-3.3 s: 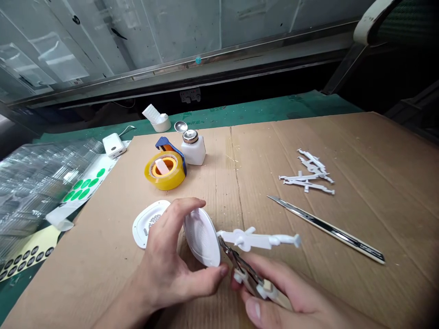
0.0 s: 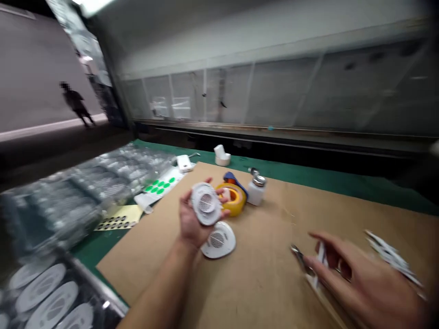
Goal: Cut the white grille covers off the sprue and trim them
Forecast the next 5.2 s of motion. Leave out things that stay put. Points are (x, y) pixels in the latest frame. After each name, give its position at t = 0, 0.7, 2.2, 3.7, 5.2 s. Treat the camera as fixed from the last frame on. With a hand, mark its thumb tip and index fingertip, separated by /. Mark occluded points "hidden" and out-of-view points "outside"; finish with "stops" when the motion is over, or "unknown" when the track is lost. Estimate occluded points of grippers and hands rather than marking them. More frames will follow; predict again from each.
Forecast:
white oval grille cover: (219, 240) (219, 240) outside outside outside
white oval grille cover: (206, 203) (225, 237) hidden hidden hidden
slim metal utility knife: hidden (381, 306) outside outside outside
left hand: (199, 188)/(216, 182) (229, 250)/(230, 227) (324, 302)/outside (319, 302)/outside (313, 299)/outside

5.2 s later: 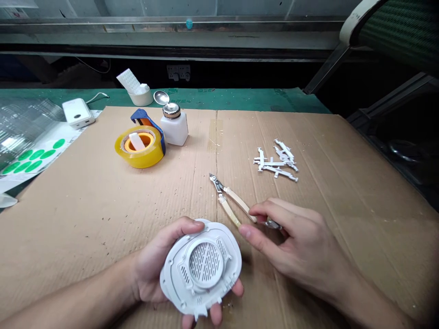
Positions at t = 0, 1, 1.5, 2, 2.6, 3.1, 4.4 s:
white oval grille cover: (202, 269) (210, 266) (189, 242) (145, 224) (143, 213) stops
white oval grille cover: hidden hidden (170, 236) (129, 223) (186, 270) (195, 291) (195, 299)
slim metal utility knife: (274, 224) (261, 232) (267, 223) (249, 216) (281, 219) (269, 234) (261, 238)
left hand: (203, 220)/(240, 262) (201, 220)/(240, 261) (190, 238)/(211, 219) (143, 238)/(174, 188) (190, 205)/(239, 254) (195, 217)/(246, 297) (213, 226)/(250, 319)
right hand: (245, 222)/(250, 219) (240, 234)/(248, 232) (250, 217)/(256, 221) (250, 223)/(241, 213) (254, 235)/(248, 223) (235, 260)/(240, 249) (227, 261)/(240, 261)

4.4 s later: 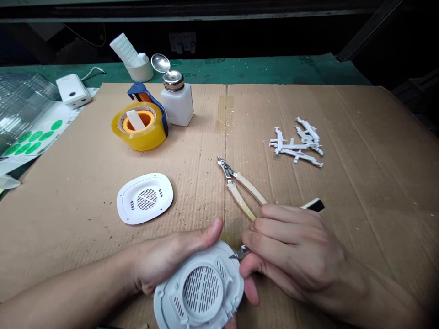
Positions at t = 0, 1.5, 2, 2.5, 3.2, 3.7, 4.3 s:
white oval grille cover: (145, 198) (145, 198) (145, 198) (152, 200) (141, 188) (126, 163) (146, 190)
white oval grille cover: (200, 291) (193, 293) (206, 245) (121, 277) stops
slim metal utility knife: (278, 230) (286, 193) (281, 204) hidden hidden hidden hidden
small white rectangular block: (136, 121) (136, 121) (136, 121) (136, 121) (116, 103) (151, 184) (125, 231)
left hand: (221, 215)/(261, 315) (213, 205)/(271, 300) (234, 296)/(232, 213) (140, 242)/(151, 174) (104, 239)/(137, 164) (55, 143)/(92, 120) (79, 162)/(109, 149)
right hand: (236, 253)/(251, 253) (275, 185)/(275, 186) (282, 185)/(278, 182) (147, 113)/(137, 110) (97, 100)/(112, 92) (150, 189)/(128, 151) (117, 237)/(105, 230)

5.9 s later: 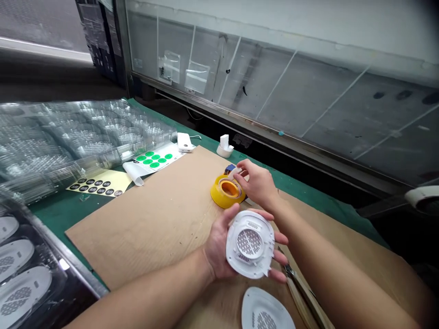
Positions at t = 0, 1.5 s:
white oval grille cover: (250, 244) outside
small white rectangular block: (235, 173) (264, 203)
left hand: (239, 204)/(272, 218) outside

